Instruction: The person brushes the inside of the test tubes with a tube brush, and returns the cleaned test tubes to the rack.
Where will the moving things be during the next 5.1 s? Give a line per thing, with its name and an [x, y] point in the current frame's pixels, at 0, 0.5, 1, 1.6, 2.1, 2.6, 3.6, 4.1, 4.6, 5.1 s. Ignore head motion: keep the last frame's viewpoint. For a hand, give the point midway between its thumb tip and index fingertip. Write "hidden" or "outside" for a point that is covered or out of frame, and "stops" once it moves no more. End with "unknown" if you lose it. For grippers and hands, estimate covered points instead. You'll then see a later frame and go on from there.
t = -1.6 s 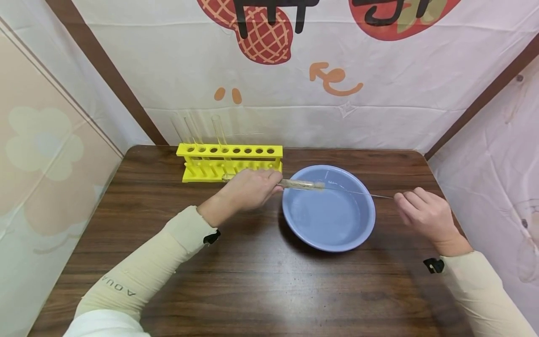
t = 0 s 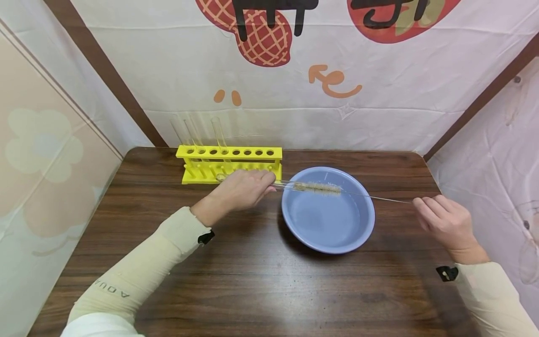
wire-handled tube brush: [360, 196] [365, 194] [367, 197] [362, 204] [359, 206] stops
clear glass test tube: [259, 182] [258, 181] [251, 170] [205, 140] [190, 132] [192, 124] [205, 135] [210, 143] stops
left hand: [261, 186] [259, 184] [252, 170] [205, 132] [185, 123] [186, 120] [199, 135] [200, 144] [199, 149] [209, 155]
right hand: [406, 200] [412, 201] [411, 207] [404, 212] [399, 214] [397, 214] stops

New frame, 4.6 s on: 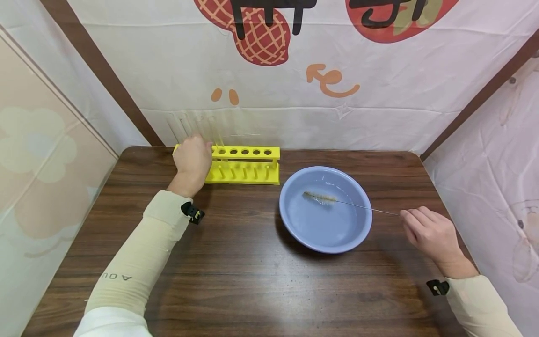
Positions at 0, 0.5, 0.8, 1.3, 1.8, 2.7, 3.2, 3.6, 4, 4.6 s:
wire-handled tube brush: [355, 206] [354, 205] [353, 204] [354, 205] [354, 204] [371, 205] [373, 198] [375, 196] [370, 197] [368, 197]
clear glass test tube: [219, 144] [219, 144] [218, 143] [216, 135] [207, 123] [233, 151] [240, 167] [249, 175] [256, 183] [265, 187]
left hand: [196, 148] [206, 154] [208, 148] [205, 135] [200, 116] [234, 145] [247, 162] [255, 172] [260, 183] [270, 188]
right hand: [392, 213] [392, 213] [391, 213] [392, 214] [392, 215] [413, 204] [414, 204] [415, 205] [409, 202] [408, 201]

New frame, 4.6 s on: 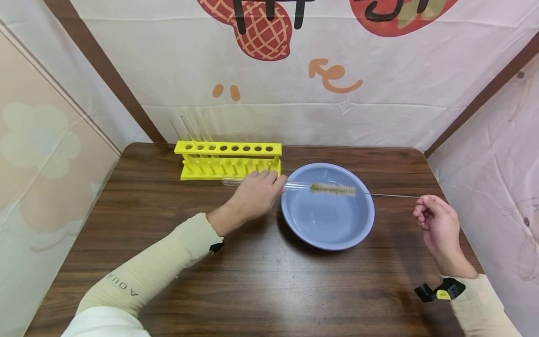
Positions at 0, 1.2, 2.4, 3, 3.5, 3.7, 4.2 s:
wire-handled tube brush: [371, 194] [347, 192] [314, 188] [314, 191] [314, 191] [318, 189] [333, 190]
clear glass test tube: [266, 184] [279, 184] [291, 184] [288, 187] [283, 186] [281, 186] [273, 183]
left hand: [271, 185] [285, 186] [297, 187] [296, 190] [290, 188] [287, 188] [279, 185]
right hand: [411, 198] [383, 199] [346, 197] [348, 204] [350, 206] [356, 201] [377, 195]

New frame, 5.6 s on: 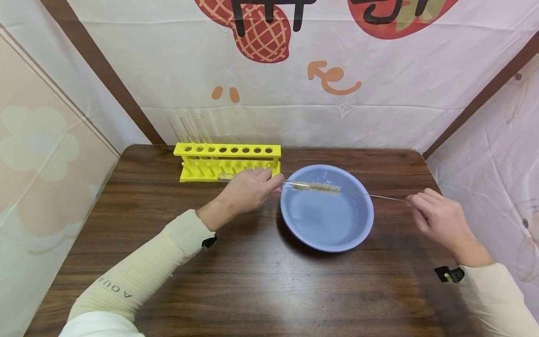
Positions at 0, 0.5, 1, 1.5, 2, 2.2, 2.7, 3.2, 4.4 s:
wire-handled tube brush: [357, 193] [360, 194] [360, 195] [357, 191] [348, 189] [344, 189] [331, 187] [307, 189] [305, 189]
clear glass test tube: [263, 182] [262, 182] [263, 181] [263, 180] [268, 181] [269, 181] [271, 181] [280, 186] [285, 186]
left hand: [268, 185] [268, 185] [270, 184] [271, 182] [274, 184] [274, 185] [277, 184] [287, 188] [291, 189]
right hand: [400, 203] [399, 204] [401, 210] [397, 198] [392, 194] [387, 193] [371, 192] [345, 193] [338, 201]

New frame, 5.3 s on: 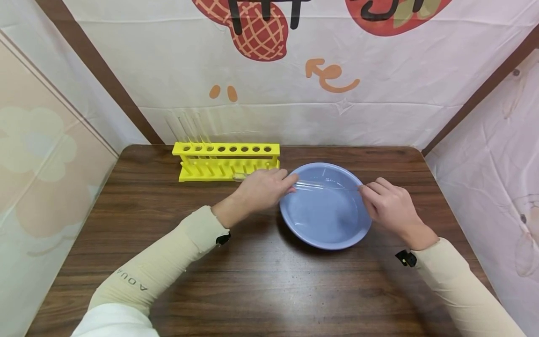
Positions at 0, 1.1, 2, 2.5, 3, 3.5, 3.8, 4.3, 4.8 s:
wire-handled tube brush: [308, 184] [331, 188] [347, 189] [355, 190] [358, 188] [356, 185] [345, 184] [327, 183] [309, 185]
clear glass test tube: [278, 181] [270, 181] [262, 180] [262, 179] [261, 179] [263, 177] [264, 178] [266, 179] [273, 182]
left hand: [283, 185] [274, 184] [267, 184] [268, 183] [267, 183] [270, 180] [271, 181] [272, 182] [279, 185]
right hand: [350, 189] [376, 194] [393, 196] [403, 198] [408, 193] [403, 187] [391, 187] [375, 185] [352, 187]

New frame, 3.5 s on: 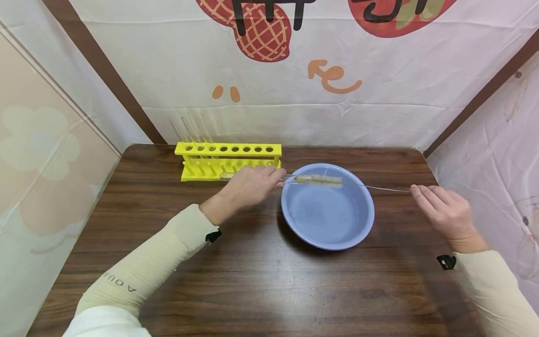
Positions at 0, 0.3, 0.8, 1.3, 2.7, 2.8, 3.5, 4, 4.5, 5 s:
wire-handled tube brush: [358, 185] [347, 184] [329, 184] [311, 185] [301, 184] [301, 184] [303, 183] [316, 184] [328, 185] [338, 185]
clear glass test tube: [265, 177] [267, 179] [268, 179] [275, 182] [280, 181] [280, 181] [279, 180] [273, 180] [268, 180] [264, 180]
left hand: [272, 180] [273, 181] [274, 182] [281, 185] [286, 185] [285, 185] [283, 185] [277, 183] [273, 184] [270, 184]
right hand: [405, 188] [393, 188] [377, 185] [354, 187] [335, 199] [335, 198] [344, 189] [360, 189] [374, 191] [384, 191]

